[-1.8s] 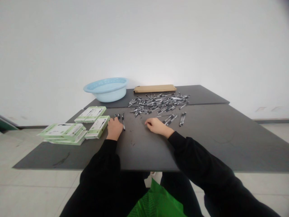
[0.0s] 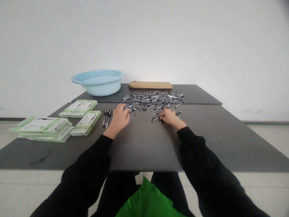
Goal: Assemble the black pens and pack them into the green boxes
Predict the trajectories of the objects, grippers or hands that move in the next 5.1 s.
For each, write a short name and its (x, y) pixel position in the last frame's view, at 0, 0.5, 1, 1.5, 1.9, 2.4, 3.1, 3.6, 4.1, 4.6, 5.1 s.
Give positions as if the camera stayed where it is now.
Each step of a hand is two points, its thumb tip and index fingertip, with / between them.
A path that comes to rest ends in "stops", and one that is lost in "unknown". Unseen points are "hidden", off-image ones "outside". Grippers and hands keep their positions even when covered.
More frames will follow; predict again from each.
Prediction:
black pen with clear barrel: hidden (143, 112) (145, 115) (143, 116) (141, 116) (142, 116) (146, 116) (146, 119) (146, 119) (147, 121) (145, 121)
left hand: (128, 114)/(130, 111) (147, 114)/(148, 111) (143, 108)/(146, 111) (144, 111)/(146, 116) (143, 113)/(143, 117) (147, 113)/(147, 119) (152, 117)/(149, 122) (153, 119)/(154, 123) (152, 119)/(154, 124) (153, 122)/(155, 127) (150, 118)/(151, 124)
right hand: (162, 117)/(159, 117) (159, 113)/(157, 112) (156, 111)/(153, 109) (162, 113)/(160, 114) (161, 113)/(160, 114) (156, 113)/(153, 114) (154, 105)/(152, 112) (167, 98)/(163, 106) (167, 97)/(164, 106) (165, 98)/(164, 108) (151, 109)/(150, 113)

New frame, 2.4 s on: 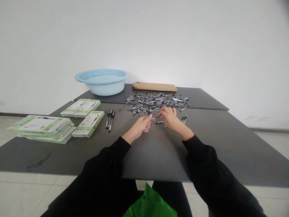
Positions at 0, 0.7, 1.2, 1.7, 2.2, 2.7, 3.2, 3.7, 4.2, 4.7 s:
black pen with clear barrel: (148, 119) (152, 119) (152, 122) (153, 123) (153, 125) (151, 125) (121, 105) (101, 105) (97, 106) (104, 108)
thin pen refill: (158, 118) (162, 115) (164, 114) (166, 113) (165, 116) hidden hidden hidden hidden hidden
left hand: (153, 116)/(153, 122) (158, 120)/(154, 126) (160, 123)/(161, 127) (159, 123)/(160, 128) (160, 126)/(161, 132) (157, 122)/(158, 128) (125, 97)/(129, 102) (102, 99)/(107, 101) (97, 97)/(103, 102) (105, 99)/(110, 104)
right hand: (162, 116)/(159, 117) (161, 109)/(159, 116) (176, 101)/(171, 110) (177, 101)/(172, 110) (174, 102)/(172, 111) (160, 113)/(158, 117) (185, 104)/(184, 107) (187, 107)/(187, 110) (172, 112)/(170, 112) (140, 112)/(140, 113)

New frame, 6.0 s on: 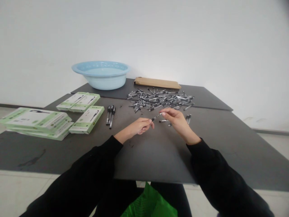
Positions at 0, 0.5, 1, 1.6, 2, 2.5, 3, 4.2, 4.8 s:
left hand: (154, 121)/(153, 128) (153, 122)/(154, 128) (153, 119)/(154, 123) (152, 118)/(150, 121) (152, 119)/(151, 123) (153, 120)/(152, 124) stops
right hand: (162, 113)/(160, 112) (158, 117)/(157, 116) (158, 115)/(155, 115) (157, 115)/(155, 116) (156, 115)/(154, 116) (157, 114)/(155, 116) stops

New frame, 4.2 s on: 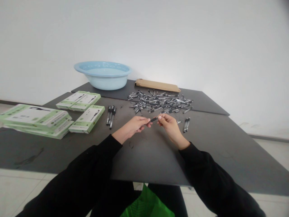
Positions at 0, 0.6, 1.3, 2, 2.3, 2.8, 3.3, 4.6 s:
black pen with clear barrel: (148, 123) (149, 123) (125, 109) (119, 111) (120, 109) (126, 111) hidden (142, 118)
left hand: (152, 120)/(151, 125) (153, 123)/(152, 127) (132, 104)/(134, 108) (127, 104)/(129, 107) (128, 104)/(130, 107) (133, 107)/(135, 110) unknown
right hand: (158, 117)/(157, 118) (158, 116)/(157, 118) (151, 117)/(149, 112) (139, 115)/(137, 115) (147, 114)/(145, 110) (149, 120)/(147, 119) (150, 117)/(149, 116) (148, 113)/(150, 115)

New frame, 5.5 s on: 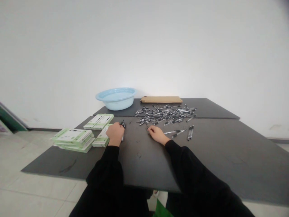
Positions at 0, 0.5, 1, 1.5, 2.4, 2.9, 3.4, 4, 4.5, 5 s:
left hand: (120, 126)/(120, 128) (128, 128)/(121, 124) (129, 127)/(120, 125) (133, 127)/(126, 124) (133, 129)/(126, 125) (142, 125)/(135, 116) (151, 127)/(156, 126) (151, 126)/(156, 130) (153, 126)/(155, 133) (153, 127)/(155, 133)
right hand: (150, 131)/(147, 131) (148, 132)/(146, 133) (148, 133)/(146, 134) (155, 113)/(153, 114) (151, 105)/(152, 104) (156, 117)/(156, 119) (153, 132)/(153, 134) (197, 122)/(196, 122) (192, 118)/(190, 116) (188, 115)/(188, 115)

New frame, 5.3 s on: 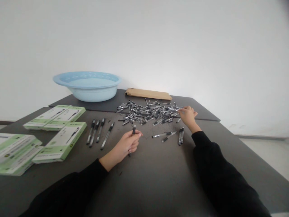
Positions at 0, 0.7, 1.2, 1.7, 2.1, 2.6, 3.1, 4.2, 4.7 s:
black pen with clear barrel: (132, 140) (132, 142) (132, 142) (136, 144) (139, 146) (139, 148) (116, 129) (113, 129) (111, 128)
thin pen refill: (177, 109) (146, 134) (149, 129) (150, 135) (156, 134) (154, 141) hidden hidden hidden
left hand: (142, 134)/(141, 136) (144, 136)/(144, 141) (141, 133)/(142, 139) (147, 140)/(147, 145) (148, 143)/(152, 147) (148, 145)/(151, 152) (121, 119)/(126, 123) (118, 118)/(122, 123) (116, 117)/(119, 122)
right hand: (180, 111)/(178, 112) (160, 126)/(158, 128) (161, 125)/(162, 121) (154, 127)/(149, 133) (165, 123)/(159, 131) (160, 129)/(156, 138) (144, 128)/(143, 126) (136, 128)/(133, 126) (127, 132)/(125, 133)

